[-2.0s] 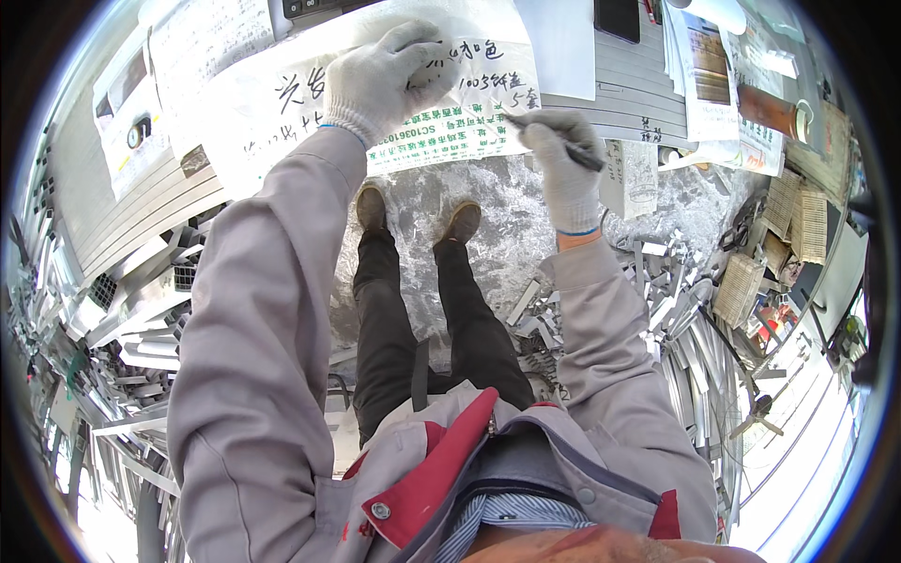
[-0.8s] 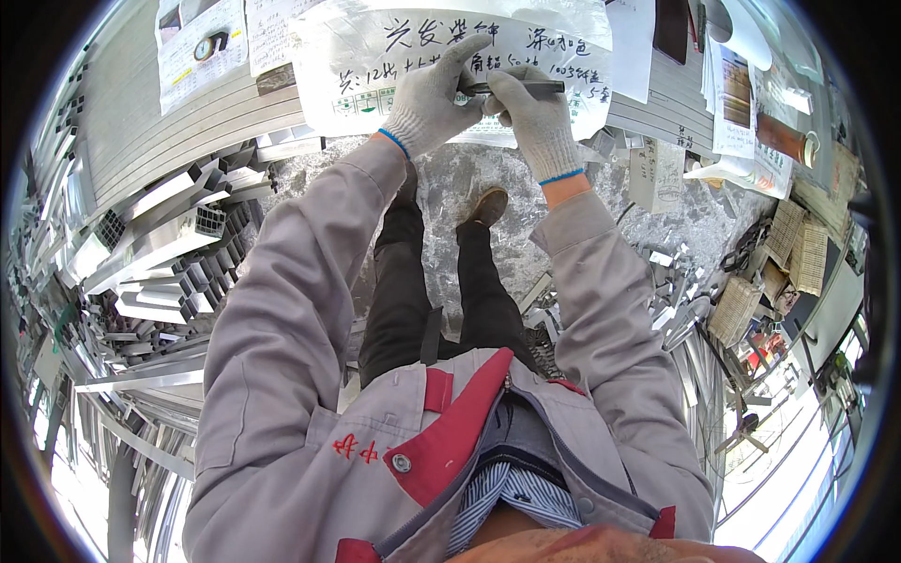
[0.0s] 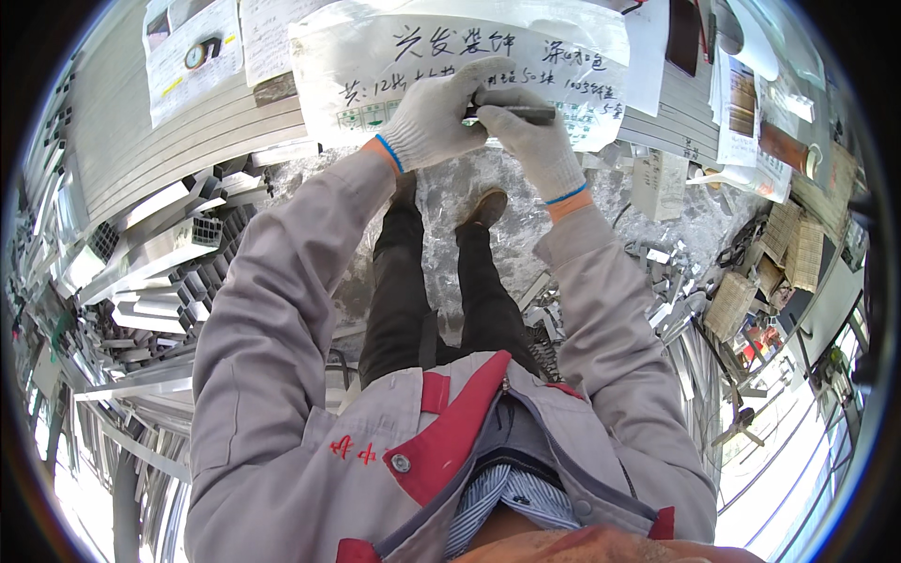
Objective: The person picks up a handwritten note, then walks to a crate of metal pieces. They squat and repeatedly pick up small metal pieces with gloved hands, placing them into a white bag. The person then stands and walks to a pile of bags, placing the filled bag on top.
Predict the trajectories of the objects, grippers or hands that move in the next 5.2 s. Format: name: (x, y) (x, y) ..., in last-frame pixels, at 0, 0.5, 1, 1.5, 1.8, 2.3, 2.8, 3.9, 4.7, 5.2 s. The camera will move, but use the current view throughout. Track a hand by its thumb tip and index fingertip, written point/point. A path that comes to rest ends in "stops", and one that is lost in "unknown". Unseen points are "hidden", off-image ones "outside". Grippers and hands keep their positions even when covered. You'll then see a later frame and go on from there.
black marker pen: (512, 113) (511, 96) (494, 116) (479, 129) (465, 129) (461, 127) (679, 120) (649, 31) stops
left hand: (479, 123)/(507, 63) (477, 112)/(505, 82) (485, 128)/(496, 98) (487, 104)/(496, 85) (478, 79)/(485, 62) (475, 82)/(482, 67) (492, 87)/(486, 73) (478, 84)/(480, 72) (484, 84)/(483, 73) (498, 85)/(493, 68)
right hand: (487, 111)/(481, 102) (494, 106)/(492, 120) (494, 119)/(495, 116) (484, 136)/(475, 141) (460, 141)/(459, 123) (460, 134)/(440, 121) (670, 136)/(674, 118) (750, 105)/(751, 99) (677, 35)/(680, 25) (600, 54)/(594, 44)

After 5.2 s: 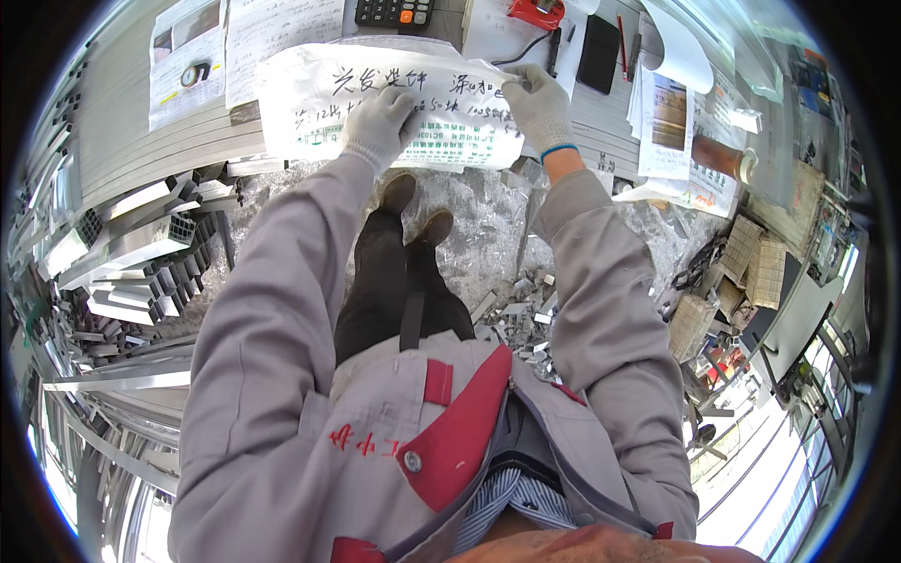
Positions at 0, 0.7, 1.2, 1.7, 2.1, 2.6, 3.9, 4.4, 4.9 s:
white woven bag with handwriting: (394, 106) (517, 243) (659, 378) (681, 407) (737, 382) (784, 331) (816, 260) (821, 227) (811, 216)
left hand: (420, 113)/(416, 99) (511, 200)/(516, 179) (695, 324)/(703, 310) (673, 337)/(687, 331) (721, 302)/(729, 295) (759, 274)/(762, 265) unknown
right hand: (506, 81)/(506, 73) (591, 320)/(593, 308) (681, 432)/(678, 433) (703, 432)/(690, 435) (756, 379)/(750, 381) (789, 330)/(789, 329) (827, 258)/(825, 257) (832, 229)/(831, 229) (822, 222)/(820, 222)

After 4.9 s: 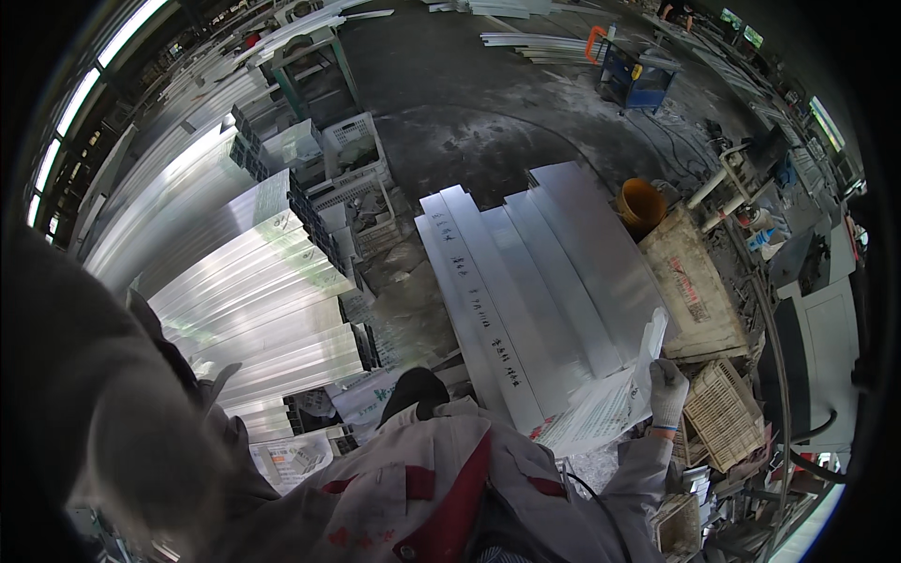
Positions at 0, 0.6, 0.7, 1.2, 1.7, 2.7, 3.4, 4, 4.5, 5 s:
white woven bag with handwriting: (608, 401) (640, 417) (646, 397) (568, 152) (467, 59) (448, 26) (420, 7) outside outside outside
left hand: (227, 383)/(41, 272) (271, 188)/(264, 177) (264, 185)/(257, 176) (267, 200)/(260, 194) (262, 201)/(260, 194) (391, 52)/(391, 56) (416, 20)/(415, 21) outside outside outside
right hand: (656, 367)/(657, 365) (703, 384)/(701, 384) (702, 350)/(702, 353) (587, 96)/(592, 100) (474, 16)/(480, 15) (445, 33)/(441, 32) (438, 0)/outside outside stops

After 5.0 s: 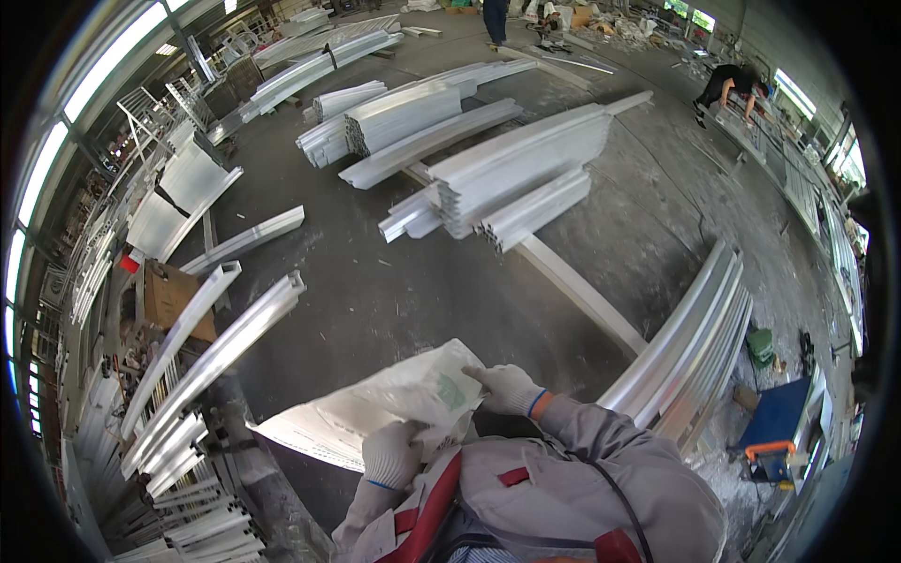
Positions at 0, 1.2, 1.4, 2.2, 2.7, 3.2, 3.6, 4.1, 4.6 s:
white woven bag with handwriting: (380, 411) (315, 186) (318, 173) (331, 159) (338, 161) (339, 188) (367, 199) (376, 198) (381, 189)
left hand: (418, 443)/(421, 426) (299, 188)/(301, 190) (306, 177)/(307, 179) (316, 158)/(316, 162) (324, 159)/(316, 165) (322, 194)/(319, 200) (349, 216)/(347, 213) (369, 233)/(367, 231) (375, 215)/(373, 216)
right hand: (475, 406)/(467, 372) (489, 175)/(492, 176) (491, 177)/(492, 175) (493, 158)/(504, 160) (489, 218)/(492, 217) (494, 191)/(504, 186) (511, 202)/(512, 205) (507, 222)/(508, 224) (512, 223)/(511, 225)

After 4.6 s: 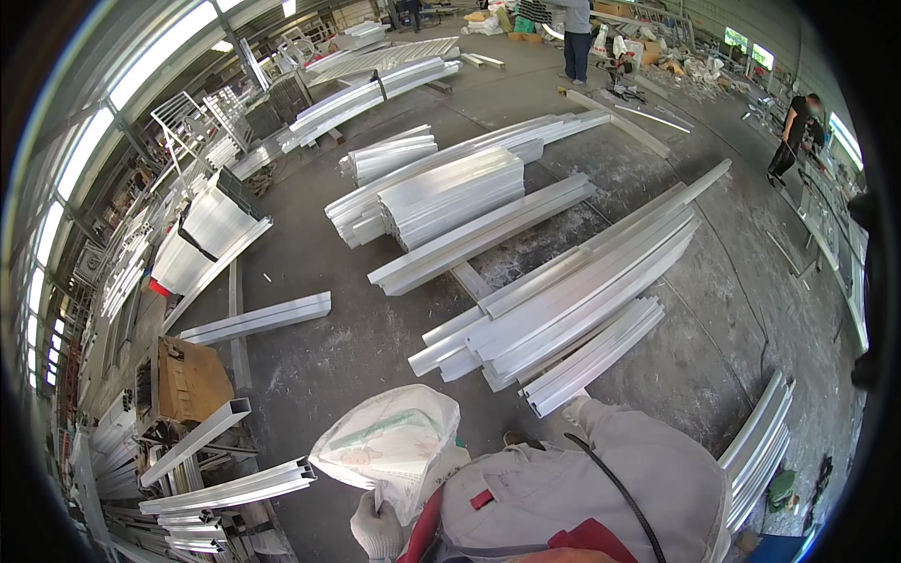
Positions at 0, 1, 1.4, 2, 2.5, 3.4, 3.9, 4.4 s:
white woven bag with handwriting: (391, 448) (419, 497) (433, 559) outside outside hidden hidden hidden
left hand: (381, 504)/(379, 493) (430, 552)/(426, 544) outside outside outside unknown
right hand: (560, 413)/(559, 410) (465, 464)/(423, 430) (455, 463)/(444, 460) outside outside unknown

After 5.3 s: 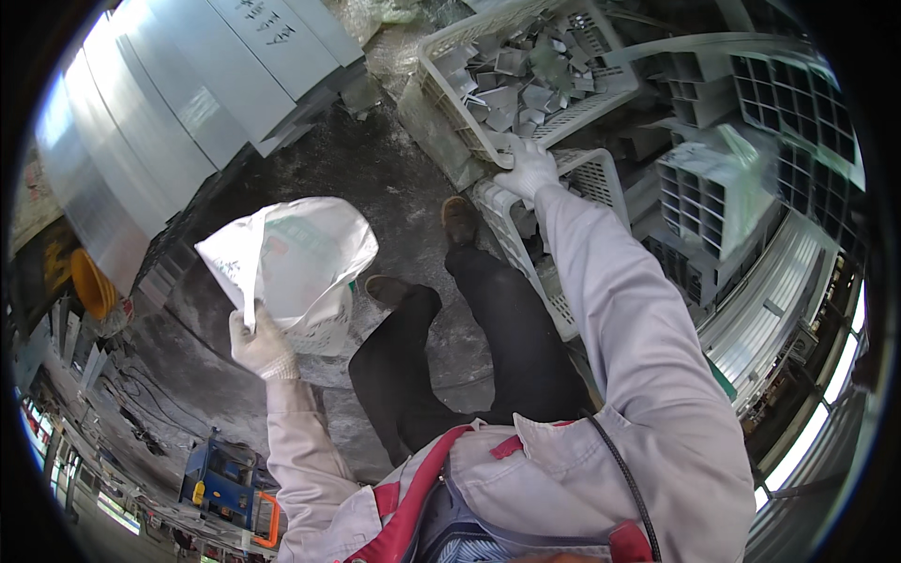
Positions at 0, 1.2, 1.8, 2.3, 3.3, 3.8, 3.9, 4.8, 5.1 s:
white woven bag with handwriting: (293, 270) (308, 228) (335, 208) (336, 210) (343, 173) stops
white plastic crate of metal brackets: (524, 73) (514, 75) (513, 87) stops
scrap of green plastic wrap: (548, 61) (548, 61) (548, 61) (548, 61) (596, 66) hidden hidden hidden hidden
left hand: (253, 302)/(256, 308) (267, 252)/(267, 252) (285, 240)/(287, 241) (293, 246)/(292, 246) (303, 199)/(302, 204) (298, 199)/(300, 200) (298, 203)/(299, 204) (299, 214)/(294, 215) (299, 214)/(294, 215)
right hand: (501, 178)/(510, 140) (491, 137)/(494, 125) (464, 157)/(471, 146) (471, 159)/(477, 152) (602, 83)/(608, 74) (655, 62)/(660, 63) (634, 57)/(645, 60) (547, 104)/(540, 76) (544, 97)/(539, 85)

